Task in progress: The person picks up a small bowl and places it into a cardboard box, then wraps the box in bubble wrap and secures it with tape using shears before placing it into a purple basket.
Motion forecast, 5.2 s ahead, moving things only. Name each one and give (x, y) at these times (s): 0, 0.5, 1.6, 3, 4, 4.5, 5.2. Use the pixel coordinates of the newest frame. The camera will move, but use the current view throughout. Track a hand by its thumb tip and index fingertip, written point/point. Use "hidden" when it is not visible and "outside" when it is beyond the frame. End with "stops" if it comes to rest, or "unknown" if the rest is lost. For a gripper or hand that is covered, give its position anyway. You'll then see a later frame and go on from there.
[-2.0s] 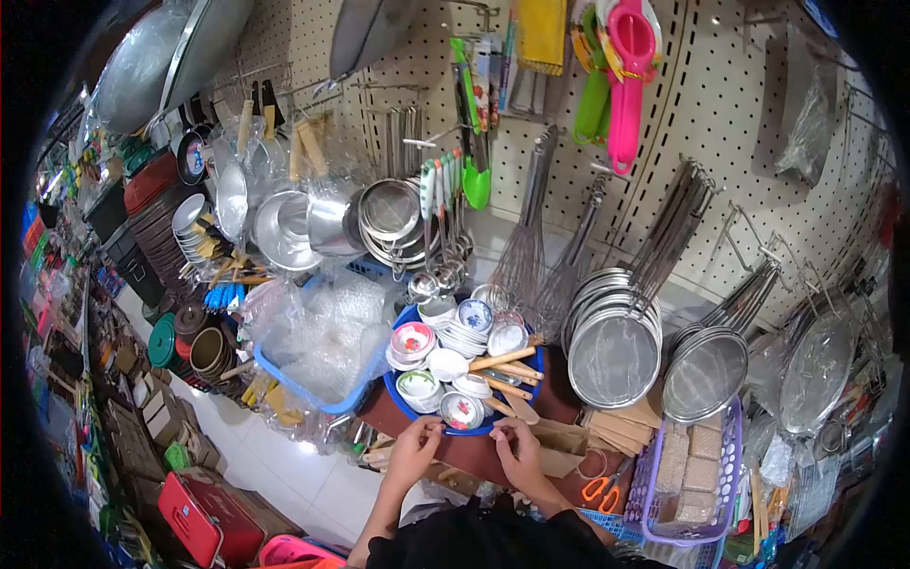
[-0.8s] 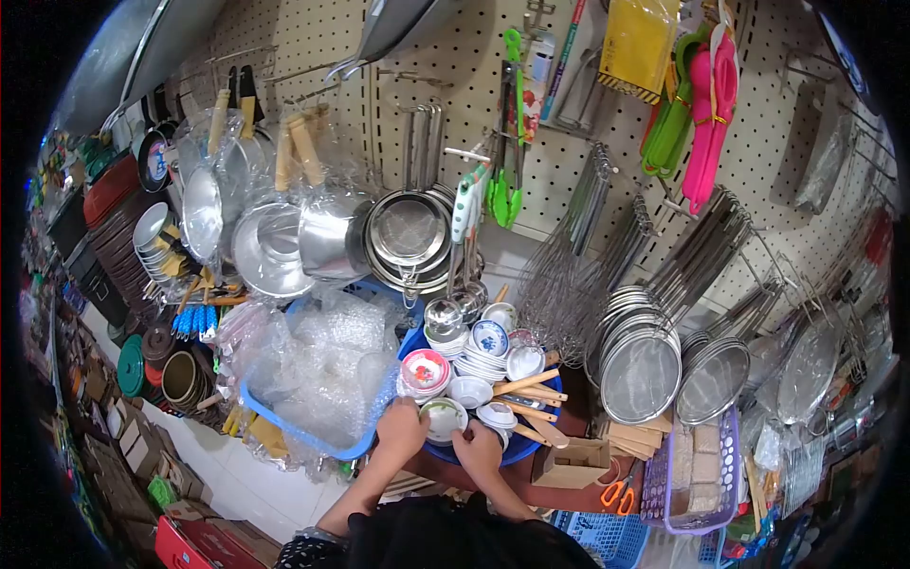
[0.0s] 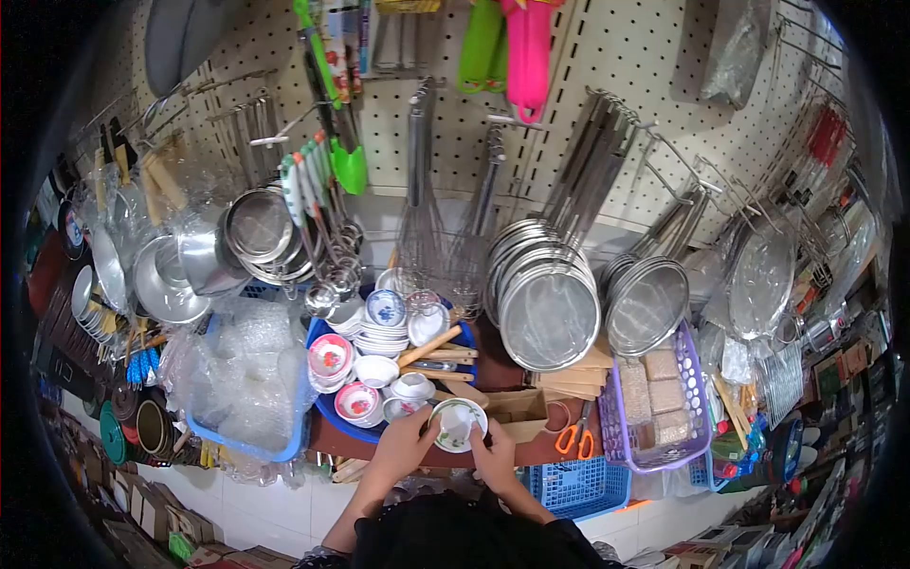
small white bowl with green pattern: (458, 424) (530, 408) (520, 423) hidden (496, 417) hidden hidden
small white bowl with red flower: (402, 411) (402, 411) (402, 411) (402, 411) (405, 414) (437, 421) (518, 404)
left hand: (439, 422)/(430, 422) (512, 409)/(501, 412) (509, 445)/(500, 446) (409, 419)/(403, 408) (392, 406)/(384, 402) (417, 421)/(410, 423) (509, 408)/(503, 404)
right hand: (472, 426)/(475, 431) (540, 408)/(548, 406) (519, 416)/(527, 409) (444, 422)/(453, 415) (425, 412)/(433, 409) (460, 416)/(467, 413) (539, 400)/(544, 392)

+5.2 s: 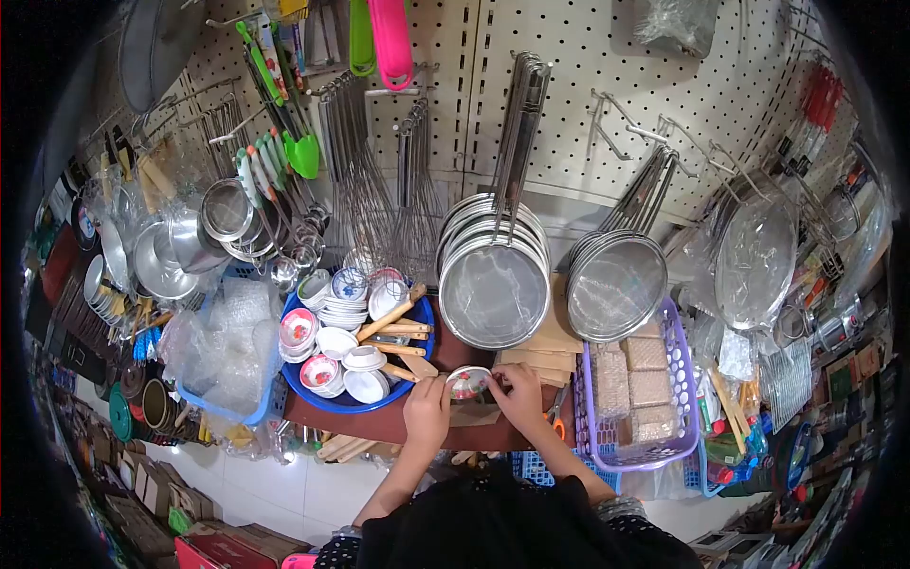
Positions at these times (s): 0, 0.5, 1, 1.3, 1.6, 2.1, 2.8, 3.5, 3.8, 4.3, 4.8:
small white bowl with red flower: (469, 383) (468, 401) (467, 410) (462, 399) (462, 399) (462, 399) (462, 399) (462, 399) hidden hidden hidden
small pink-rimmed floral bowl: (320, 373) (320, 373) (320, 373) (320, 373) (320, 373) (321, 373) (322, 375) (346, 389) (420, 389) (475, 380) (474, 408)
left hand: (452, 385)/(446, 380) (451, 401)/(445, 397) (447, 412)/(443, 406) (445, 405)/(443, 403) (358, 389)/(355, 388) (302, 372)/(295, 378) (303, 381)/(294, 383) (328, 397)/(320, 397) (401, 400)/(390, 401) (458, 386)/(454, 375) (459, 418)/(450, 410)
right hand: (488, 380)/(494, 372) (490, 397)/(495, 392) (487, 410)/(491, 406) (484, 407)/(488, 402) (425, 395)/(431, 388) (318, 382)/(339, 389) (328, 381)/(344, 385) (357, 390)/(366, 395) (439, 390)/(446, 394) (492, 379)/(496, 367) (489, 400)/(493, 396)

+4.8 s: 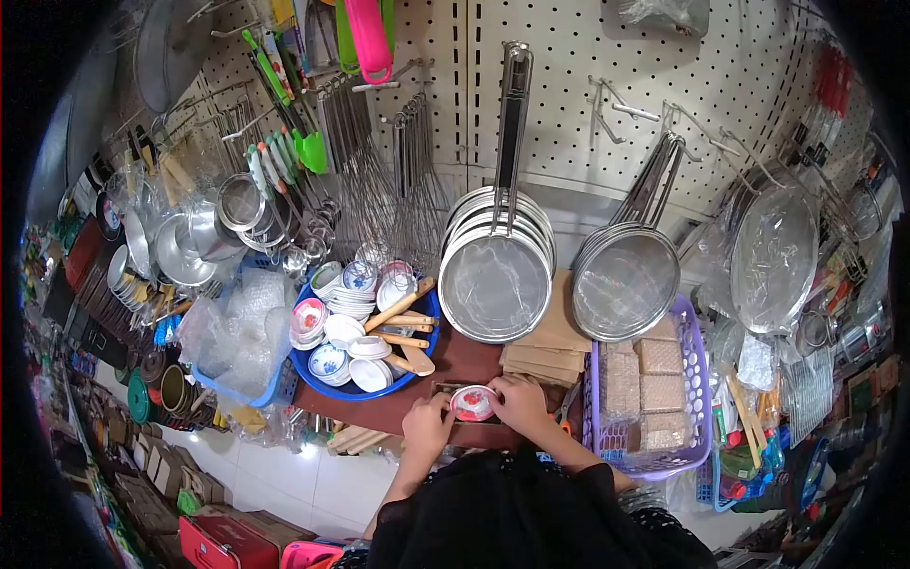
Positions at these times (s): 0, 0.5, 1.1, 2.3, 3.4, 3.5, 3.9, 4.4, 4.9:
left hand: (457, 411)/(449, 403) (441, 413)/(442, 410) (444, 405)/(430, 390) (427, 394)/(438, 380) (443, 402)/(441, 385) (444, 402)/(441, 385) (445, 404)/(442, 383) (442, 407)/(450, 400) (443, 394)/(442, 384)
right hand: (489, 395)/(494, 391) (486, 401)/(490, 401) (501, 396)/(506, 394) (486, 411)/(491, 384) (495, 407)/(497, 385) (493, 410)/(496, 385) (491, 413)/(491, 385) (485, 421)/(491, 393) (472, 402)/(485, 383)

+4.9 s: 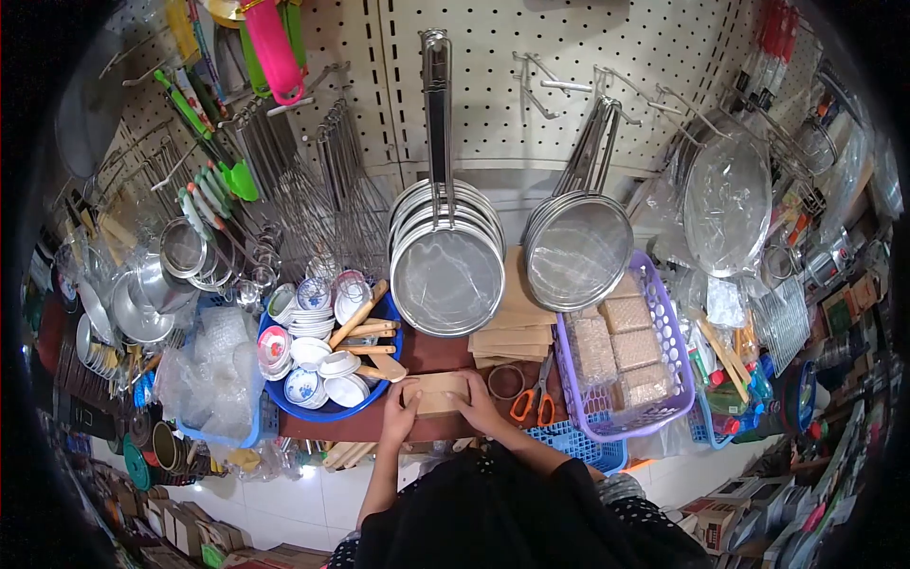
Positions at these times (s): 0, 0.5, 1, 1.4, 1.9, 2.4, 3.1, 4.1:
roll of clear tape: (505, 381) (507, 381) (505, 389) (510, 407) (518, 436) (511, 450) (529, 477) (489, 513)
left hand: (420, 394)/(417, 384) (420, 394)/(417, 378) (440, 402)/(433, 392) (501, 422)/(478, 394) (490, 422)/(497, 405) (500, 438)/(514, 430) (515, 470)/(517, 454) (492, 510)/(496, 494)
right hand: (450, 395)/(458, 374) (507, 395)/(511, 383) (508, 400)/(509, 396) (531, 422)/(526, 416) (543, 445)/(528, 449) (541, 469)/(521, 469) (556, 485)/(547, 488) (508, 517)/(494, 520)

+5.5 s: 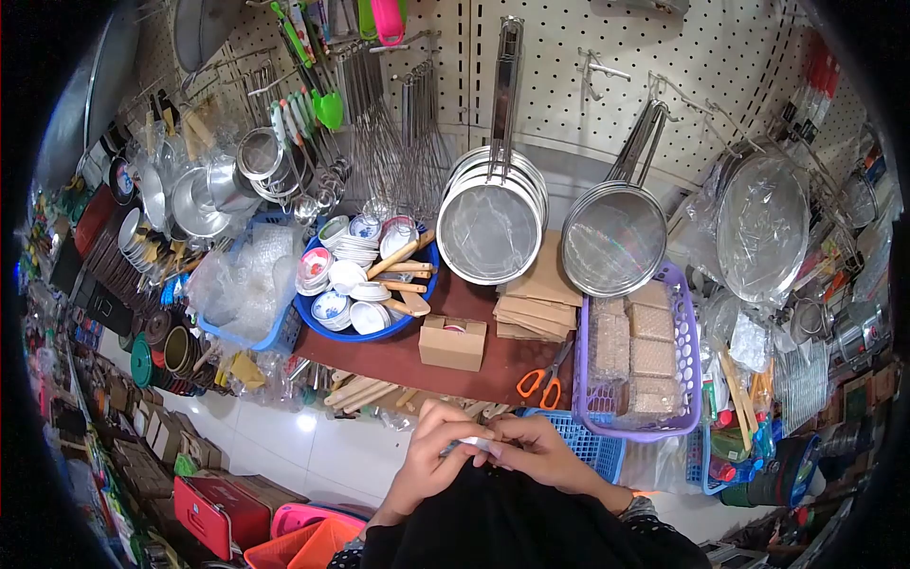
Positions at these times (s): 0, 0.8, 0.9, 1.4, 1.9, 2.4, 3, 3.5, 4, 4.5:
roll of clear tape: (476, 445) (460, 428) (458, 427) (444, 397) (425, 408) (405, 412) (385, 407) (367, 423) (360, 435) (365, 440)
left hand: (476, 444)/(483, 424) (450, 415)/(468, 377) (449, 412)/(466, 375) (422, 386)/(429, 364) (407, 399)/(419, 376) (386, 400)/(399, 379) (374, 389)/(374, 365) (351, 406)/(351, 383) (360, 426)/(353, 405) (348, 419)/(344, 401)
right hand: (485, 448)/(474, 456) (461, 437)/(445, 440) (458, 432)/(446, 438) (459, 411)/(448, 428) (427, 414)/(417, 429) (407, 419)/(390, 426) (393, 441)/(365, 417) (372, 433)/(353, 437) (363, 440)/(349, 449) (374, 460)/(372, 469)

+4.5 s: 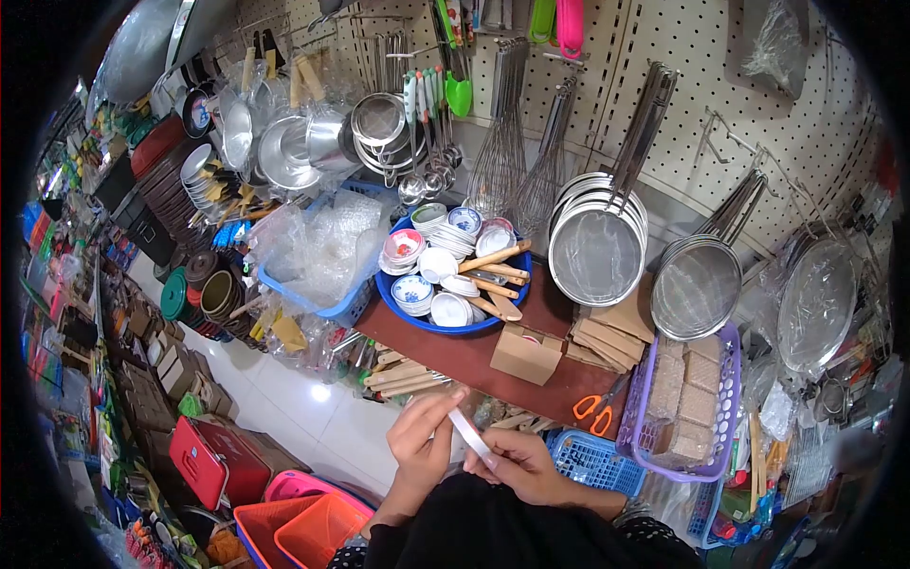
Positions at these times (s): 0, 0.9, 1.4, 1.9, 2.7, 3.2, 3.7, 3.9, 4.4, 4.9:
roll of clear tape: (471, 437) (501, 446) (513, 433) (494, 427) (507, 419) (525, 431) (519, 387) (541, 394) stops
left hand: (451, 412)/(456, 393) (493, 435)/(504, 414) (496, 425)/(509, 406) (494, 423)/(494, 413) (509, 413)/(507, 406) (522, 431)/(521, 440) (529, 428)/(529, 407) (548, 437)/(550, 417) (558, 438)/(567, 422) (557, 432)/(561, 420)
right hand: (479, 459)/(472, 467) (499, 452)/(492, 461) (505, 436)/(501, 445) (506, 437)/(511, 447) (526, 430)/(525, 441) (544, 430)/(543, 445) (552, 427)/(552, 412) (551, 428)/(539, 402) (582, 419)/(553, 428) (578, 414)/(550, 420)

